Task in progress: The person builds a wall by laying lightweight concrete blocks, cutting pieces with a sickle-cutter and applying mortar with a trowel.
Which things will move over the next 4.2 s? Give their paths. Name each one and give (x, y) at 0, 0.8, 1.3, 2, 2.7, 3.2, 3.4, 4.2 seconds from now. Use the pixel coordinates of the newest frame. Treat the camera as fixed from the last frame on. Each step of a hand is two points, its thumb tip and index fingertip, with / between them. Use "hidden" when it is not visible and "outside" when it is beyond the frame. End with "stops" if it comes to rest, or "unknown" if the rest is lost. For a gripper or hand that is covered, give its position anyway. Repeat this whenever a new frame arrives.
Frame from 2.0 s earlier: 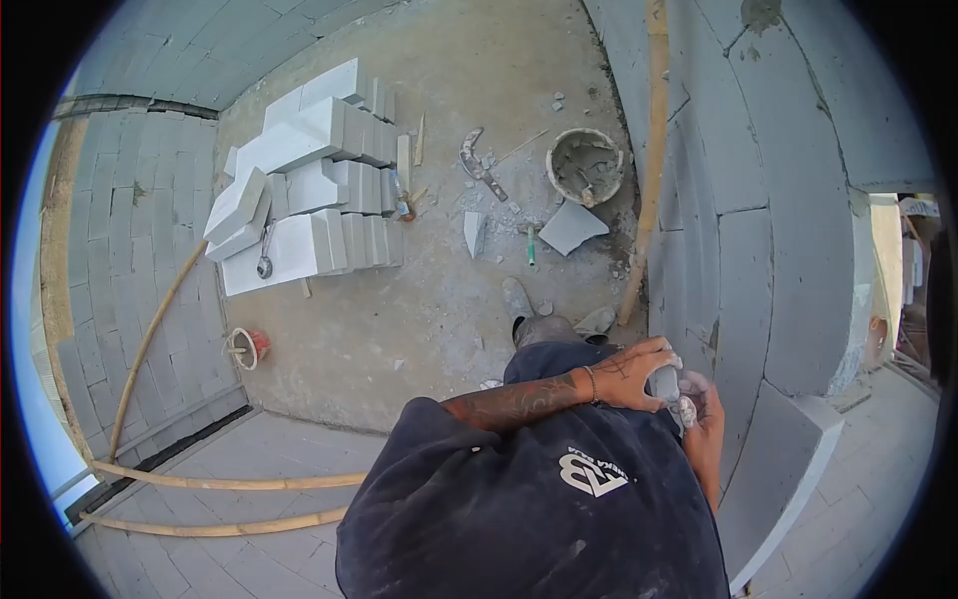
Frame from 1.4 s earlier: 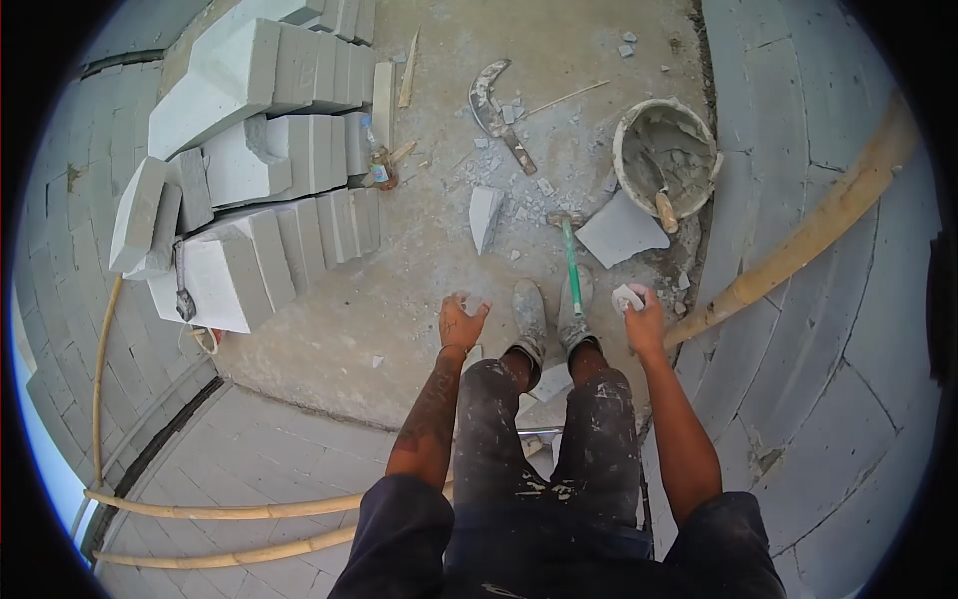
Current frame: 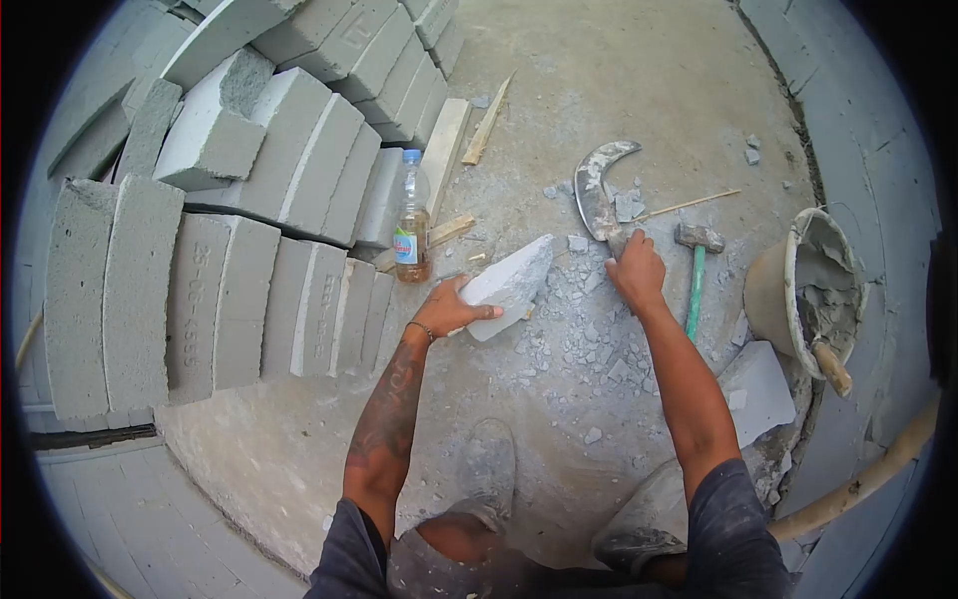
curved steel sickle: (596, 207) (610, 306) (604, 312) (596, 321) (599, 344) (614, 348) (595, 359) hidden
wedge-shaped concrete block offcut: (506, 285) (521, 264) (525, 264) (531, 263) (539, 283) (548, 277) (544, 289) (591, 300)
left hand: (501, 312)/(477, 282) (504, 299)/(482, 255) unknown
right hand: (614, 261)/(634, 245) (589, 378)/(611, 367) unknown

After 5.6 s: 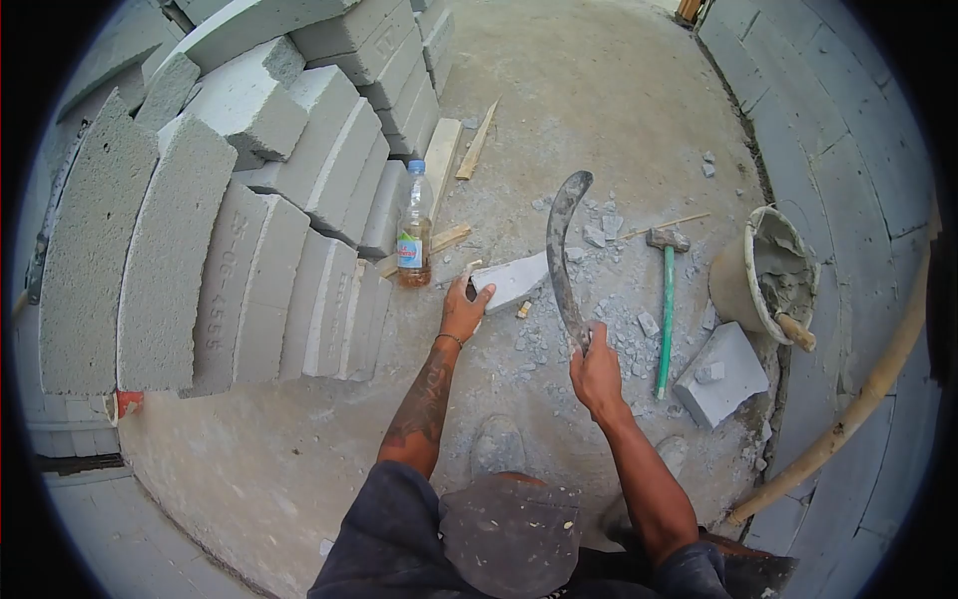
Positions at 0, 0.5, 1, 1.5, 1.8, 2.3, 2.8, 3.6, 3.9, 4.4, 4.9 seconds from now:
curved steel sickle: (560, 270) (525, 248) (537, 280) (652, 261) (645, 311) (630, 323) (680, 342) (829, 406) (829, 406) hidden hidden
wedge-shaped concrete block offcut: (509, 280) (511, 281) (503, 285) (486, 285) (511, 287) stops
small rough concrete filler piece: hidden hidden (570, 280) (570, 280) (608, 281) (612, 280) (660, 289) hidden hidden hidden hidden
left hand: (490, 287)/(469, 267) (496, 291)/(471, 274) (492, 288)/(472, 271) (553, 301)/(530, 265) (598, 304)/(585, 275) (597, 308)/(585, 274) (592, 265)/(599, 268) unknown
right hand: (576, 347)/(589, 328) (548, 324)/(559, 312) (553, 352)/(564, 342) (634, 315)/(651, 312) (626, 371)/(646, 370) (618, 376)/(644, 371) (641, 306)/(651, 292) unknown

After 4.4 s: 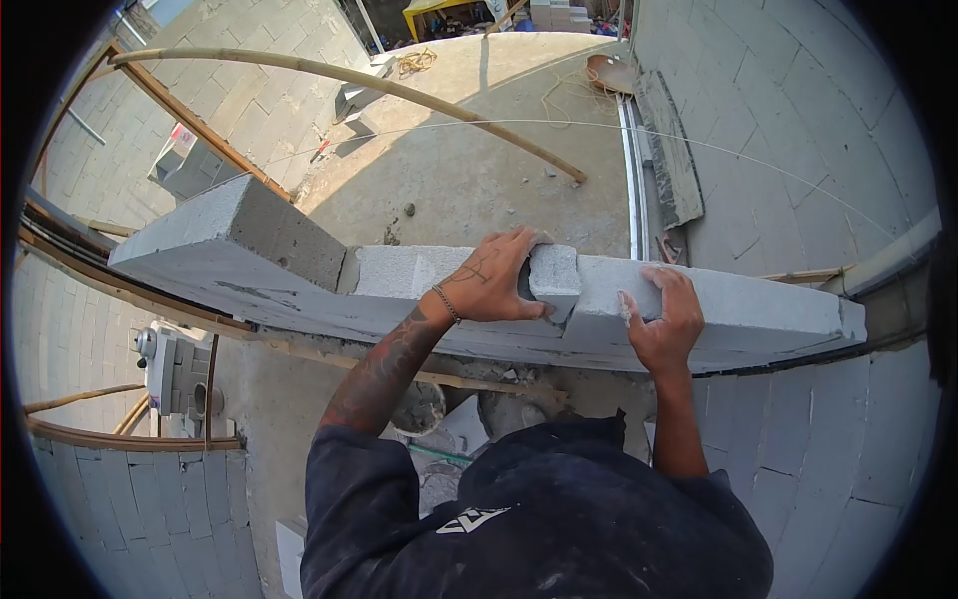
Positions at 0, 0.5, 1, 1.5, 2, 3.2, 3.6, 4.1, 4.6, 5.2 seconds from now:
small rough concrete filler piece: (554, 277) (545, 291) (543, 290) (536, 287) (531, 251) (548, 218) (539, 208) (533, 290) (553, 273) (549, 281)
left hand: (541, 310)/(546, 243) (544, 310)/(547, 238) (544, 310)/(546, 239) (532, 306)/(523, 238) (553, 322)/(541, 243) (547, 323)/(540, 280) (545, 321)/(540, 265) (470, 332)/(455, 314) (507, 470)/(496, 463) (503, 483)/(490, 477)
right hand: (631, 295)/(649, 273) (603, 304)/(617, 254) (578, 306)/(569, 244) (572, 310)/(567, 236) (566, 316)/(571, 235) (563, 311)/(584, 267) (565, 316)/(578, 252) (567, 320)/(553, 241) (562, 302)/(560, 229) (559, 301)/(557, 239)

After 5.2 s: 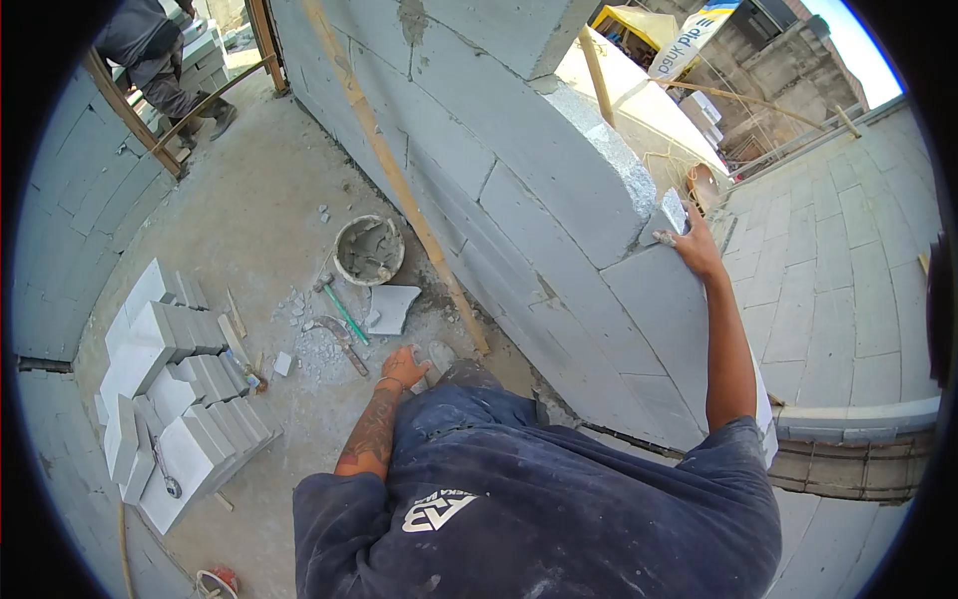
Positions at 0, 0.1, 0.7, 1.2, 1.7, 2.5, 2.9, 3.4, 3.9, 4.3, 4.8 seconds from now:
curved steel sickle: (338, 334) (338, 334) (338, 334) (338, 334) (338, 334) (333, 329) (329, 320) (317, 327) (305, 319) stops
small rough concrete filler piece: (669, 214) (668, 213) (673, 241) (404, 346) (283, 394) (307, 354) (298, 339) (316, 334) stops
left hand: (428, 364)/(416, 351) (428, 358)/(417, 344) (469, 323)/(461, 302) (404, 354)/(400, 338) (283, 400)/(280, 397) (306, 356)/(301, 360) (305, 341)/(291, 342) (319, 335)/(313, 338) stops
right hand: (656, 233)/(676, 205) (657, 233)/(677, 205) (689, 269)/(683, 212) (471, 357)/(474, 353) (375, 381)/(387, 358) (351, 363)/(343, 350) (349, 342)/(349, 329) (347, 342)/(341, 333) (334, 333)/(330, 322) (333, 331)/(329, 321) (337, 337)/(333, 328)

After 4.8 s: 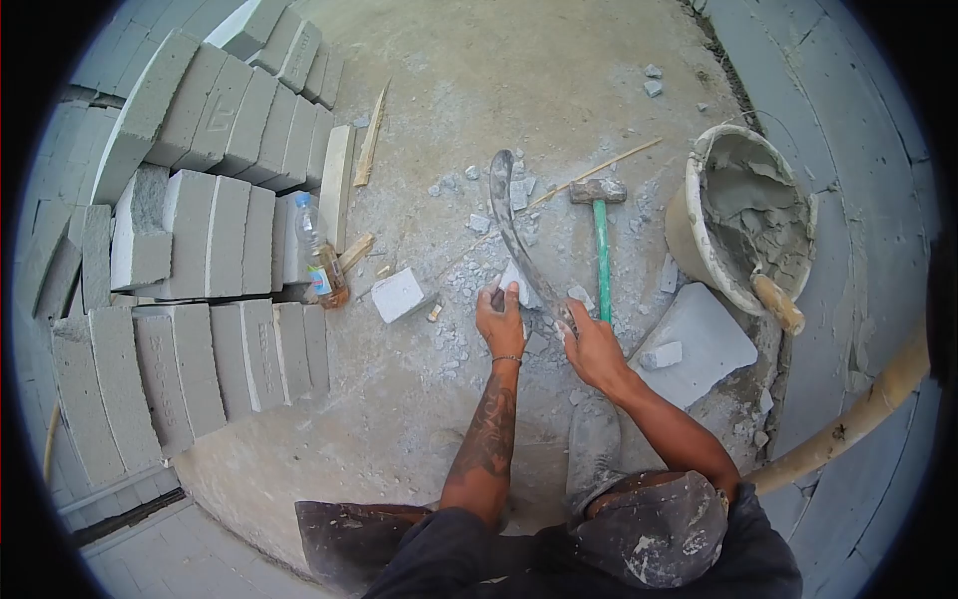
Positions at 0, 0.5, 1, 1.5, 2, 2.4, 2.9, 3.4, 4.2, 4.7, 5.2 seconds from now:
curved steel sickle: (515, 247) (523, 223) (516, 249) (510, 230) (519, 240) (517, 259) (539, 262) stops
small rough concrete filler piece: (516, 285) (515, 286) (517, 285) (515, 284) (515, 287) (518, 287) (491, 271) hidden hidden hidden hidden
left hand: (512, 280)/(497, 276) (511, 286)/(498, 282) (513, 288)/(499, 284) (512, 286)/(500, 281) (509, 287)/(496, 281) (510, 286)/(495, 279) (466, 275)/(462, 267) unknown
right hand: (563, 334)/(567, 307) (557, 318)/(565, 286) (564, 331)/(567, 304) (558, 316)/(562, 289) (560, 314)/(567, 284) (560, 325)/(568, 304) (595, 332)/(597, 311) unknown

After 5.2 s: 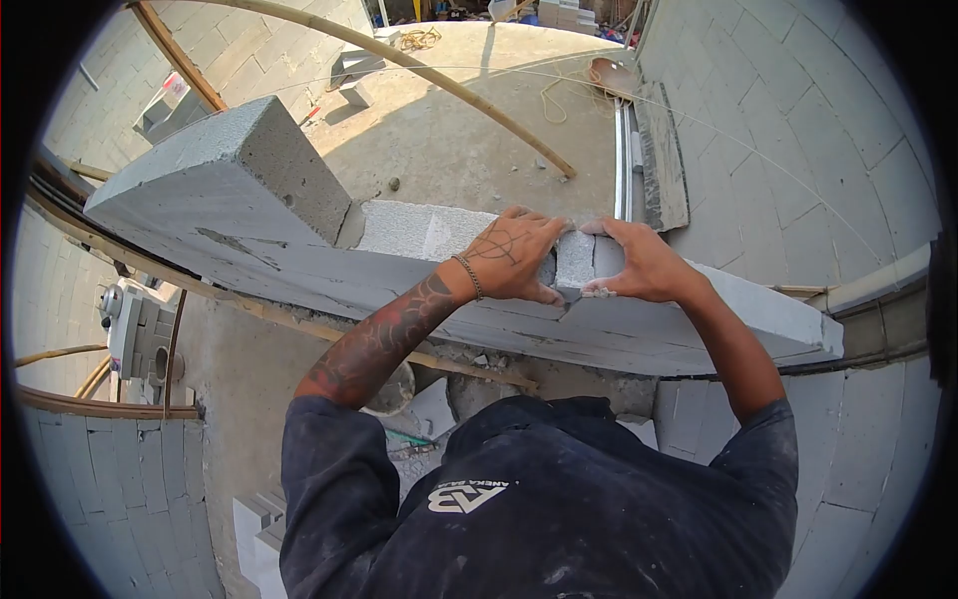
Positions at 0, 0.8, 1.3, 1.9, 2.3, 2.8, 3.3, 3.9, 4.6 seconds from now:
small rough concrete filler piece: (575, 262) (575, 260) (575, 257) (570, 260) (561, 260) (397, 468) (392, 499) (385, 474) (386, 473)
left hand: (550, 301)/(563, 227) (538, 292)/(539, 226) (557, 300)/(555, 227) (561, 299)/(567, 224) (587, 314)/(543, 233) (387, 478)/(394, 462) (392, 500)/(387, 504) (379, 475)/(383, 477) (381, 475)/(384, 477)
right hand: (590, 290)/(592, 233) (590, 290)/(582, 225) (585, 283)/(584, 219) (633, 244)/(633, 216) (563, 347)/(586, 263) (405, 468)/(400, 466) (410, 462)/(401, 452) (412, 463)/(407, 456) (395, 471)/(392, 467)

